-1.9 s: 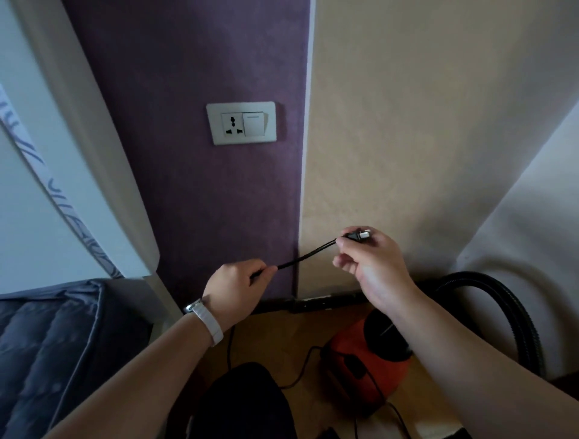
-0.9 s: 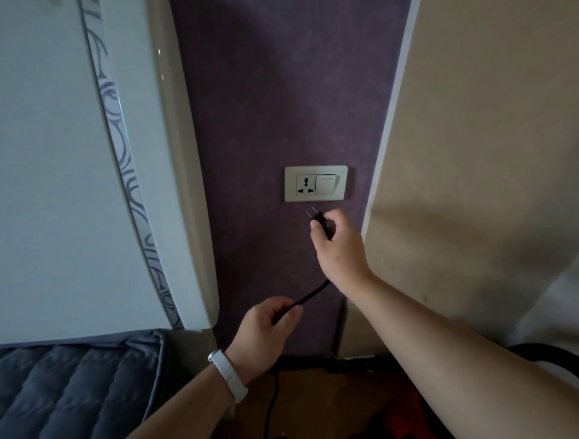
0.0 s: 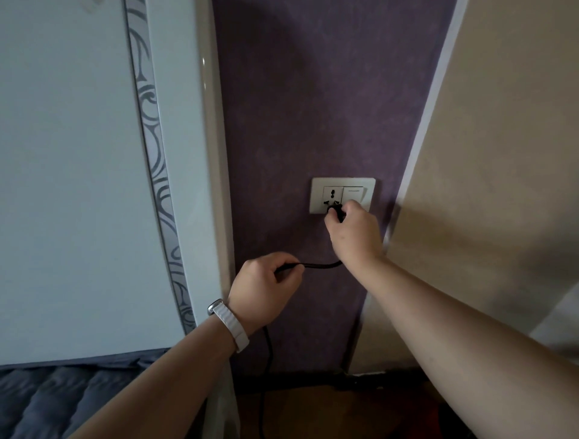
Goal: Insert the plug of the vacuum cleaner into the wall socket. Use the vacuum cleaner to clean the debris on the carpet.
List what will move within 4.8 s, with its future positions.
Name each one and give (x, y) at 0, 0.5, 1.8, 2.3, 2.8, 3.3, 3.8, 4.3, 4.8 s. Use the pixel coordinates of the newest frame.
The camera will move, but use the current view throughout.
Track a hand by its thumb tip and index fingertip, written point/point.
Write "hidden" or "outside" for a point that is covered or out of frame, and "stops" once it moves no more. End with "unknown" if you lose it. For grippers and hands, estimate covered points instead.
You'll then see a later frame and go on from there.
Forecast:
left hand: (299, 265)/(301, 269) (300, 258)/(304, 260) (406, 353)/(398, 330) outside outside outside outside outside outside
right hand: (333, 208)/(344, 226) (330, 203)/(342, 214) (439, 354)/(433, 329) outside outside outside outside outside outside

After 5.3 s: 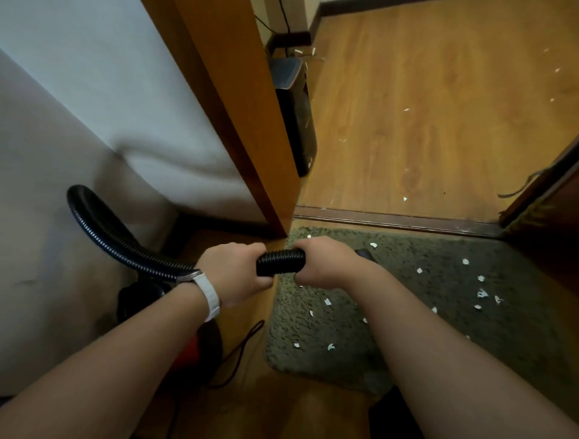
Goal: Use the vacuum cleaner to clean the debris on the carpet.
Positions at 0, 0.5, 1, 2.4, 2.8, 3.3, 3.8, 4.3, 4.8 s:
black ribbed vacuum hose: (269, 263) (190, 274) (172, 297) (279, 348) (285, 415) (282, 398) (277, 373) (284, 411) (256, 373)
black vacuum floor nozzle: (365, 256) (416, 266) (409, 327) (384, 230) (367, 212) (424, 216) (399, 163) (359, 182) (337, 191)
left hand: (274, 271)/(258, 265) (293, 267)/(278, 266) (316, 279)/(304, 274) (310, 319)/(296, 305) (335, 407)/(329, 382) (322, 387)/(315, 368) (303, 347)/(300, 327) (314, 393)/(315, 367) (301, 221)/(288, 183)
right hand: (299, 275)/(295, 266) (308, 254)/(309, 242) (358, 259)/(357, 279) (403, 288)/(407, 276) (386, 296)/(390, 281) (404, 284)/(410, 285) (402, 279)/(408, 248) (387, 291)/(389, 277) (381, 296)/(377, 272)

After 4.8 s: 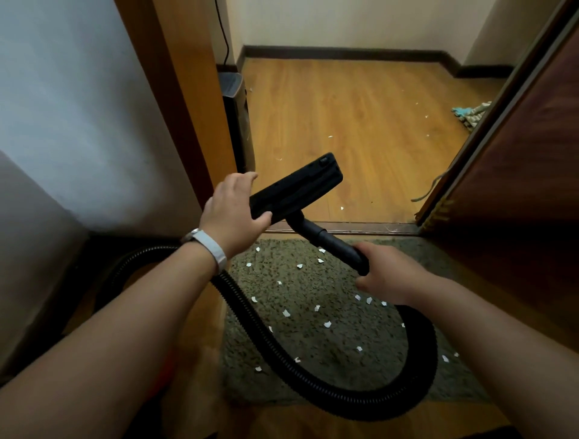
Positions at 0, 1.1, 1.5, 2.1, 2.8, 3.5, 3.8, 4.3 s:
black ribbed vacuum hose: (276, 353) (292, 326) (291, 330) (277, 342) (281, 321) (211, 359) (187, 362) (180, 358)
black vacuum floor nozzle: (291, 192) (278, 215) (286, 214) (268, 231) (237, 226) (87, 301) (42, 327) (54, 321)
left hand: (272, 209)/(255, 171) (281, 221)/(268, 198) (284, 231)/(270, 210) (271, 233)/(254, 223) (243, 240)/(226, 216) (41, 432)/(8, 379) outside/(7, 401) outside/(43, 387)
right hand: (357, 278)/(348, 256) (370, 276)/(370, 260) (366, 273)/(369, 264) (331, 286)/(337, 282) (316, 271)/(315, 259) (201, 314)/(206, 300) (168, 330)/(170, 315) (172, 331)/(172, 318)

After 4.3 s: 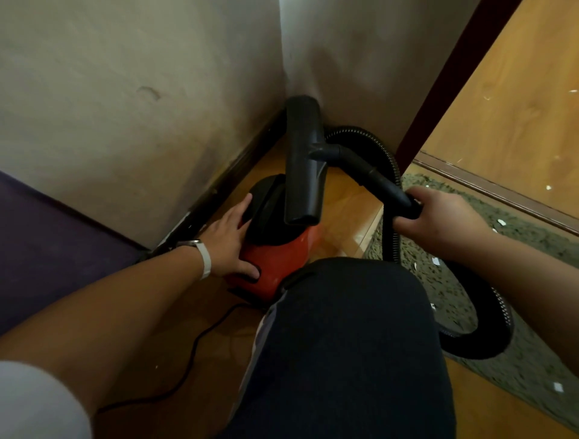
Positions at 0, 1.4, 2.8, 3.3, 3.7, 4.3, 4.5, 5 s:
black ribbed vacuum hose: (392, 244) (481, 260) (453, 305) (435, 285) (426, 273) (401, 251) (397, 254) (403, 255)
black vacuum floor nozzle: (305, 160) outside outside (540, 167) (500, 187) (442, 189) (434, 189) (451, 185)
left hand: (260, 277)/(261, 208) (442, 252)/(452, 233) (427, 304)/(435, 299) (419, 276)/(424, 274) (415, 271)/(419, 262) (396, 249)/(397, 237) stops
right hand: (395, 218)/(399, 207) outside outside outside (560, 243)/(567, 238) (498, 229)/(503, 227) (488, 229)/(495, 227) (505, 239)/(507, 234)

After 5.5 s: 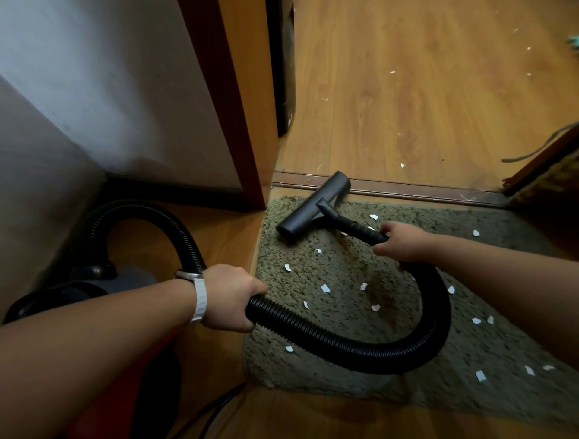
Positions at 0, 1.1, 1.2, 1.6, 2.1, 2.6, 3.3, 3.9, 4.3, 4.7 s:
black ribbed vacuum hose: (270, 314) (266, 309) (268, 307) (290, 302) (302, 305) (298, 311) (277, 315) (300, 316) (270, 334) (291, 360)
black vacuum floor nozzle: (314, 205) (279, 231) (281, 232) (296, 247) (297, 268) (312, 250) (295, 257) (326, 250) (291, 275) (301, 302)
left hand: (254, 320)/(248, 306) (251, 318)/(248, 306) (254, 316)/(250, 304) (274, 309)/(270, 297) (291, 311)/(282, 298) (283, 318)/(280, 306) (259, 320)/(253, 310) (283, 321)/(283, 309) (250, 338)/(249, 324) (273, 366)/(274, 350)
right hand: (376, 250)/(381, 240) (362, 240)/(357, 229) (364, 242)/(359, 229) (391, 257)/(382, 243) (402, 269)/(385, 254) (410, 258)/(394, 246) (385, 259)/(372, 246) (419, 260)/(411, 249) (388, 273)/(369, 258) (398, 287)/(375, 270)

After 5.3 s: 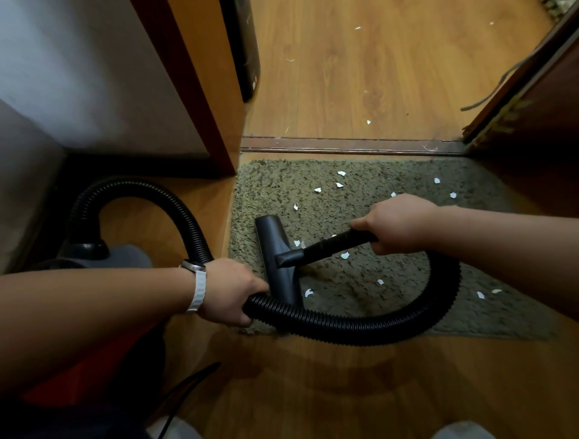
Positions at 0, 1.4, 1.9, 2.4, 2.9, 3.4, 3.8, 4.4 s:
black ribbed vacuum hose: (269, 310) (267, 323) (292, 299) (275, 311) (281, 302) (278, 308) (277, 310) (285, 297)
black vacuum floor nozzle: (280, 265) (279, 289) (313, 272) (288, 229) (300, 245) (288, 260) (287, 271) (313, 220)
left hand: (254, 316)/(254, 300) (255, 330)/(254, 313) (277, 305)/(275, 292) (258, 318)/(260, 303) (263, 310)/(263, 295) (260, 315)/(261, 300) (258, 316)/(260, 301) (267, 305)/(264, 291)
right hand: (370, 238)/(349, 226) (372, 255)/(344, 243) (408, 245)/(384, 232) (380, 221)/(366, 208) (393, 230)/(376, 217) (380, 238)/(358, 224) (377, 241)/(355, 230) (402, 210)/(391, 198)

